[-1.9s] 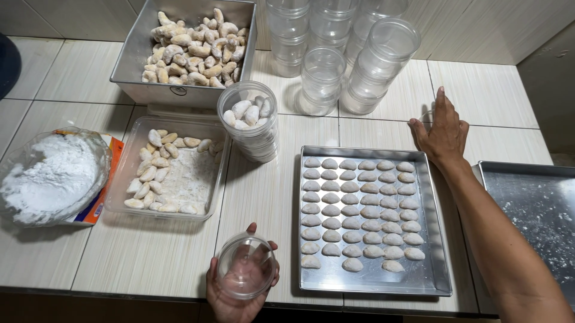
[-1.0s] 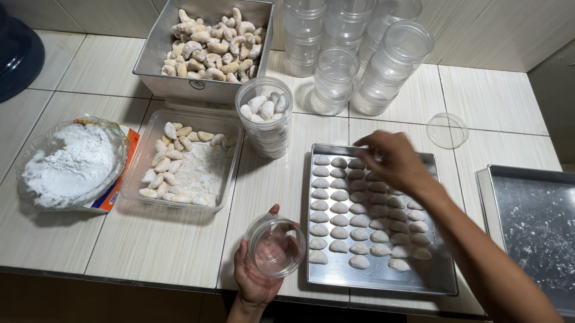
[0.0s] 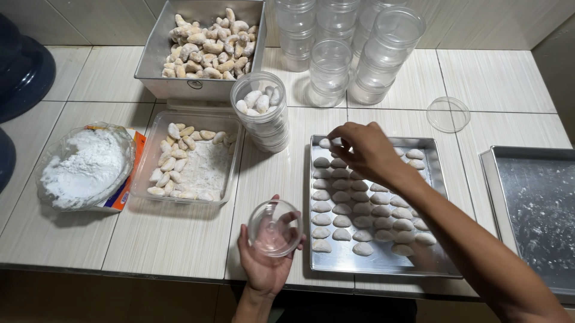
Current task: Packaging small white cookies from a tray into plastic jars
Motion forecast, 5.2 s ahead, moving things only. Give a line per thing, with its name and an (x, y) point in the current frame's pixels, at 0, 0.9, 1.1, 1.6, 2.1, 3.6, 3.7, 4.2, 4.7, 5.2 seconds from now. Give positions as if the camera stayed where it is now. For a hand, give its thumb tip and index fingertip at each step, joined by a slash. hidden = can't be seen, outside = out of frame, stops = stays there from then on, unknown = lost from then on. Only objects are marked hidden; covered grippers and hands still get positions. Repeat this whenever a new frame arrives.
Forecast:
clear plastic jar: (275, 229) (343, 256) (343, 255) (317, 252) (293, 245) (316, 238) (315, 238) (314, 240) (265, 251) (292, 238)
white crescent cookie: (324, 143) hidden hidden (297, 255) (275, 251) hidden hidden (296, 253) (254, 262) (276, 249)
white crescent cookie: (321, 162) (321, 162) (321, 162) (321, 162) (322, 161) hidden hidden (296, 228) (252, 239) (276, 226)
left hand: (243, 226)/(278, 197) (312, 232)/(372, 265) (315, 235)/(374, 263) (284, 236)/(343, 229) (258, 233)/(311, 212) (281, 234)/(323, 213) (281, 233)/(321, 217) (276, 233)/(314, 215) (230, 245)/(278, 215) (257, 228)/(303, 203)
right hand: (331, 145)/(332, 143) (336, 260)/(348, 260) (332, 259)/(343, 258) (342, 186)/(334, 180) (323, 162)/(326, 160) (321, 232)/(318, 231) (317, 234)/(317, 233) (326, 224)/(315, 209) (326, 174)/(322, 168) (326, 171)/(326, 168)

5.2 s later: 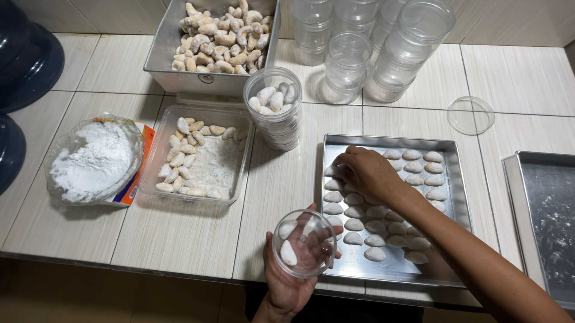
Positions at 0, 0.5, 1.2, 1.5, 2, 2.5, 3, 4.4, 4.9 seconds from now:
clear plastic jar: (304, 243) (314, 230) (318, 234) (321, 236) (320, 236) (305, 234) (311, 235) (315, 235) (321, 234)
white crescent cookie: (287, 254) (307, 247) (316, 255) (317, 255) (317, 256) (300, 255) (305, 255) hidden (328, 256)
white crescent cookie: (287, 230) (291, 227) (294, 233) (296, 236) (298, 240) (284, 236) (290, 235) hidden (306, 247)
white crescent cookie: (332, 171) (323, 214) (314, 217) (311, 219) (307, 220) (294, 217) (302, 217) hidden (305, 225)
left hand: (268, 232)/(316, 206) (274, 239)/(303, 192) (292, 247)/(302, 204) (295, 247)/(306, 204) (292, 243)/(309, 203) (275, 239)/(298, 201) (276, 235)/(308, 203) (298, 258)/(294, 220) (297, 250)/(304, 211)
right hand: (339, 172)/(339, 169) (337, 218)/(330, 210) (323, 222)/(325, 220) (325, 224)/(321, 216) (336, 238)/(331, 224) (353, 187)/(349, 173) (345, 187)/(342, 180) (323, 222)/(334, 226) (323, 229)/(335, 228)

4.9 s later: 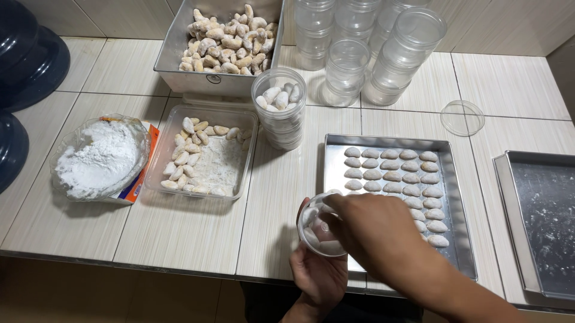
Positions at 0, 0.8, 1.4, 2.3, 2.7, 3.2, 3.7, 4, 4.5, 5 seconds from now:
clear plastic jar: (324, 225) (297, 226) (302, 226) (311, 223) (315, 226) (320, 225) (293, 224) (288, 221) (296, 221) (308, 219)
white crescent cookie: (332, 246) (305, 246) (316, 240) hidden hidden (328, 245) (303, 242) (297, 239) (309, 235) (318, 234)
white crescent cookie: (311, 237) (285, 236) (295, 241) hidden hidden (308, 240) (282, 238) (278, 236) (289, 239) (302, 239)
white crescent cookie: (309, 217) (287, 214) (286, 221) hidden hidden hidden (277, 216) (272, 216) (276, 221) hidden
white crescent cookie: hidden (306, 206) (301, 203) hidden hidden hidden (301, 205) (294, 205) (296, 203) (301, 203)
white crescent cookie: (352, 152) (353, 150) (355, 146) hidden hidden hidden (314, 221) (308, 220) (313, 213) hidden
white crescent cookie: (335, 193) (335, 193) (335, 193) (335, 193) (335, 193) (335, 193) (335, 193) (335, 193) (335, 192) (314, 214)
left hand: (302, 240)/(308, 204) (270, 227)/(303, 197) (273, 232)/(295, 194) (292, 239)/(287, 207) (299, 248)/(287, 210) (297, 241)/(296, 200) (266, 227)/(287, 196) (258, 227)/(282, 201) (268, 231)/(285, 195) (279, 232)/(288, 196)
right hand: (327, 219)/(339, 218) (359, 151)/(361, 150) (358, 149)/(357, 148) (329, 214)/(333, 214) (329, 219)/(332, 222) (322, 220)/(323, 207) (352, 187)/(348, 175) (336, 195)/(334, 192) (346, 194)/(342, 193) (313, 222)/(319, 219)

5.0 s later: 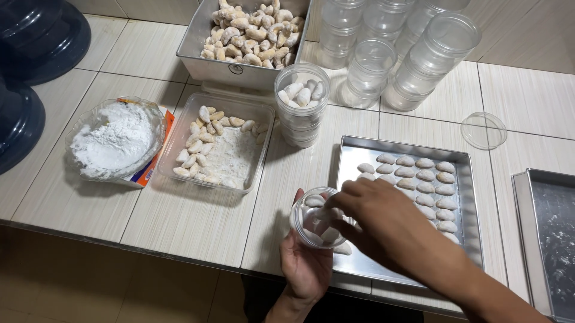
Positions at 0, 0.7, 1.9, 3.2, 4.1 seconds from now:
clear plastic jar: (320, 218) (318, 225) (319, 221) (320, 225) (307, 222)
white crescent cookie: (330, 234) hidden (328, 236) hidden (311, 241)
white crescent cookie: (313, 237) hidden (307, 237) hidden (290, 235)
white crescent cookie: hidden hidden (334, 214) hidden (324, 221)
white crescent cookie: (327, 214) hidden (315, 212) hidden (306, 212)
white crescent cookie: hidden hidden (349, 204) hidden (306, 227)
left hand: (291, 228)/(301, 193) (296, 234)/(301, 197) (289, 223)/(306, 191) (295, 230)/(303, 196) (271, 218)/(298, 191)
right hand: (327, 221)/(333, 219) (322, 219)/(321, 220) (354, 208)/(350, 202) (318, 228)/(328, 229) (347, 221)/(348, 218)

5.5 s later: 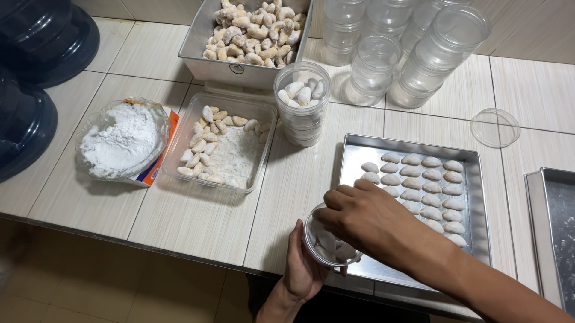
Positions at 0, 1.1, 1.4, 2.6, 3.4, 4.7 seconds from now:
clear plastic jar: (332, 236) (309, 223) (300, 220) (330, 238) (317, 227) (318, 230)
white crescent cookie: (347, 247) (347, 247) (347, 247) (347, 247) (347, 247) (372, 210)
left hand: (299, 220)/(338, 232) (276, 215)/(316, 196) (264, 212)/(309, 194) (293, 212)/(345, 249) (281, 208)/(334, 214) (281, 206)/(334, 195)
right hand: (323, 224)/(328, 224) (367, 204)/(363, 202) (349, 236)/(352, 238) (327, 231)/(332, 223) (369, 217)/(362, 208) (377, 219)/(379, 208)

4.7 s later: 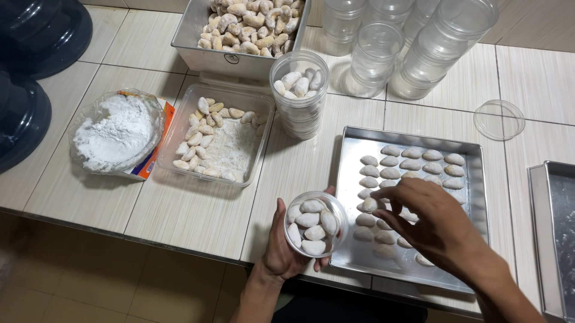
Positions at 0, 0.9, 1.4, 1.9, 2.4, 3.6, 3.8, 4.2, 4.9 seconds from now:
clear plastic jar: (315, 224) (343, 244) (345, 241) (316, 218) (310, 220) (329, 241) (331, 244) (330, 235) (318, 220)
left hand: (277, 200)/(332, 189) (315, 204)/(365, 251) (312, 203)/(363, 248) (281, 195)/(323, 184) (281, 201)/(323, 185) (291, 196)/(354, 242) (295, 198)/(356, 239) (297, 199)/(354, 234) (284, 198)/(333, 191)
right hand: (376, 213)/(377, 202) (334, 237)/(326, 230) (348, 226)/(338, 215) (388, 160)/(382, 153) (379, 159)/(373, 155) (337, 239)/(320, 228) (316, 228)/(328, 231) (349, 205)/(334, 199) (378, 169)/(374, 168)

